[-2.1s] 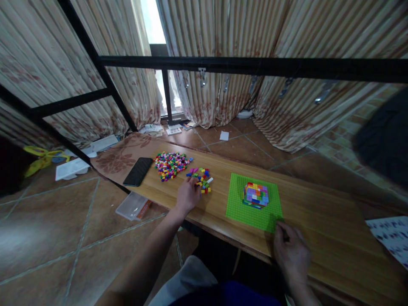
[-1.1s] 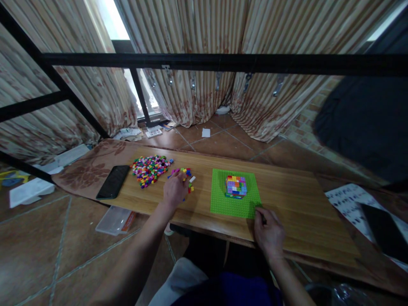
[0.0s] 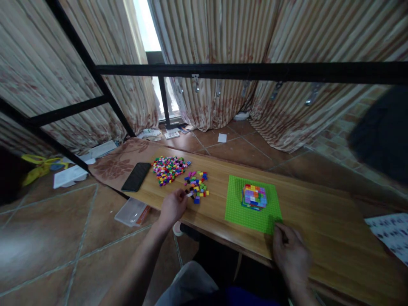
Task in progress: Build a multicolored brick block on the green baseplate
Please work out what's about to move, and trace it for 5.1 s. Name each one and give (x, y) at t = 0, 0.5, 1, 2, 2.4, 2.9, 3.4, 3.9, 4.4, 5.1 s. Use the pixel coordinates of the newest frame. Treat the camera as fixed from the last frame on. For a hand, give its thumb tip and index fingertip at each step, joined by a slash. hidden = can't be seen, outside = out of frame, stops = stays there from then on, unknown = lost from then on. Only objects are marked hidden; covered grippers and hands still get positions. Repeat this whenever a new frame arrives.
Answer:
blue brick: hidden hidden hidden (254, 210) (262, 213) (253, 202) hidden hidden hidden (254, 201)
left hand: (186, 198)/(186, 199) (195, 184)/(195, 183) (206, 178)/(206, 175) (254, 215)/(252, 208) (262, 217)/(263, 212) (251, 207)/(254, 198) (253, 213)/(260, 198) (254, 210)/(259, 200) (260, 210)/(263, 202) (231, 219)/(236, 207)
right hand: (277, 229)/(276, 226) (277, 230)/(276, 226) (276, 228)/(274, 224) (281, 228)/(278, 220) (264, 220)/(262, 209) (263, 204)/(260, 196) (263, 205)/(258, 195) (269, 210)/(262, 197) (269, 214)/(261, 198) (277, 233)/(271, 219)

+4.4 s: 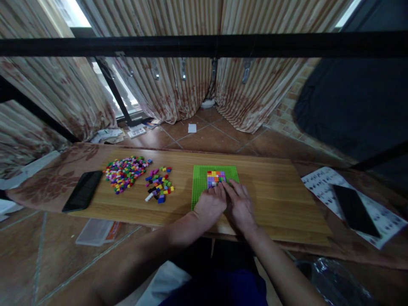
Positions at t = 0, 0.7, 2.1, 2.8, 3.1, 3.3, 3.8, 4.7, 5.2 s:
black brick: hidden hidden (160, 201) (230, 195) (228, 192) stops
left hand: (221, 195)/(224, 186) (196, 211)/(200, 197) (142, 197)/(144, 194) stops
right hand: (230, 196)/(221, 183) (236, 213)/(230, 201) (161, 204)/(160, 204) (231, 198)/(233, 193) (230, 193)/(231, 191) (230, 191)/(231, 189) (233, 193)/(236, 192) (233, 196)/(233, 189) (233, 194)/(235, 187)

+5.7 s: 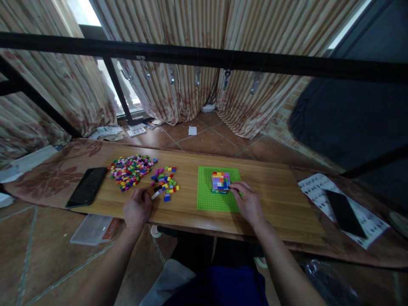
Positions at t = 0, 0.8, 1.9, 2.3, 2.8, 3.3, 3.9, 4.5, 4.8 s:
white brick: (156, 195) (156, 195) (156, 195) (156, 195) (155, 195) (207, 190) (216, 181) (220, 184) (220, 184)
left hand: (147, 194)/(148, 192) (147, 194)/(148, 191) (147, 194)/(149, 192) (149, 196)/(151, 192) (155, 199)/(156, 198) (206, 193)/(208, 193) (211, 181)/(214, 179) (215, 181)/(214, 177) (214, 179)/(213, 178)
right hand: (232, 189)/(227, 188) (231, 190)/(225, 188) (234, 203)/(232, 196) stops

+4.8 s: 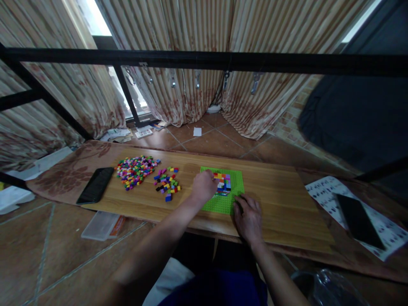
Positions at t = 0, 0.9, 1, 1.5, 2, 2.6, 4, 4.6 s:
left hand: (215, 180)/(214, 179) (218, 183)/(216, 183) (218, 182)/(216, 182) (199, 184)/(199, 185) (166, 199)/(168, 198) (173, 202)/(171, 198) (167, 192)/(171, 189) (221, 184)/(225, 189)

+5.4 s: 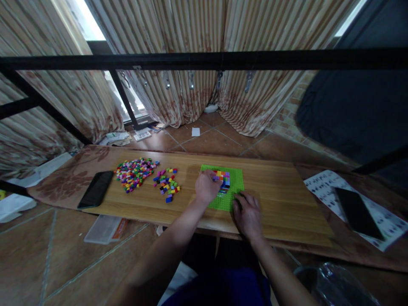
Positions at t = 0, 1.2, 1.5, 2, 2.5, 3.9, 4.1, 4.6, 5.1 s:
small lavender brick: hidden hidden hidden (163, 192) (196, 197) (217, 188) (219, 186) (219, 185) hidden
left hand: (219, 182)/(216, 176) (157, 204)/(159, 200) (160, 199)/(161, 194) (164, 196)/(165, 195) (196, 199)/(195, 195) (220, 189)/(219, 187) (221, 190)/(223, 189) (221, 189)/(225, 187) (219, 194)/(223, 186)

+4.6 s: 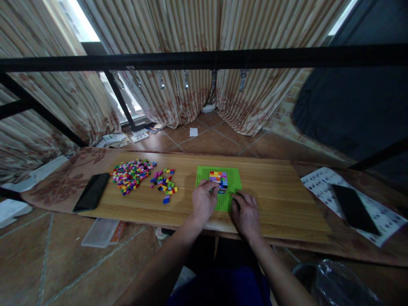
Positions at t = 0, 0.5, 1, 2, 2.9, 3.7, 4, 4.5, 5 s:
small lavender brick: (217, 185) hidden hidden (202, 199) (218, 182) (218, 181) hidden hidden hidden
left hand: (219, 188)/(222, 187) (217, 194)/(221, 186) (219, 194)/(220, 189) (200, 204)/(202, 196) (218, 185)/(223, 187) (218, 184)/(219, 184) (218, 183)/(212, 177) stops

